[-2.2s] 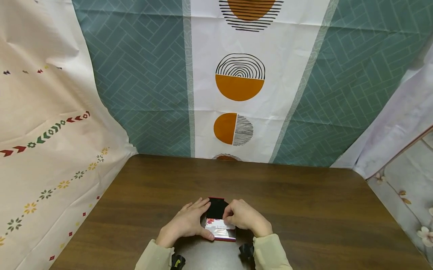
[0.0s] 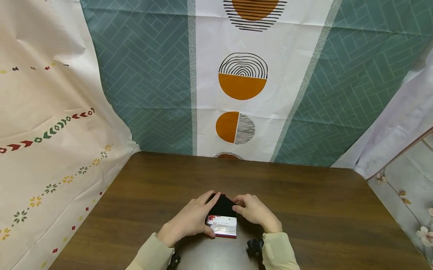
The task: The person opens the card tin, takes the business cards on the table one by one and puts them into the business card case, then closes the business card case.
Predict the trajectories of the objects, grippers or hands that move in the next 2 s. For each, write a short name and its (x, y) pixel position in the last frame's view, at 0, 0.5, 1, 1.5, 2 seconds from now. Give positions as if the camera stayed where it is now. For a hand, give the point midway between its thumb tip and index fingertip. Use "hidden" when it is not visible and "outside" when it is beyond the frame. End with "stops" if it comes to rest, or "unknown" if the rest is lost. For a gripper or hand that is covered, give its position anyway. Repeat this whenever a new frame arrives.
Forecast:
left hand: (217, 214) (218, 216) (218, 221) (219, 226) (216, 222)
right hand: (230, 207) (231, 213) (230, 218) (230, 220) (231, 221)

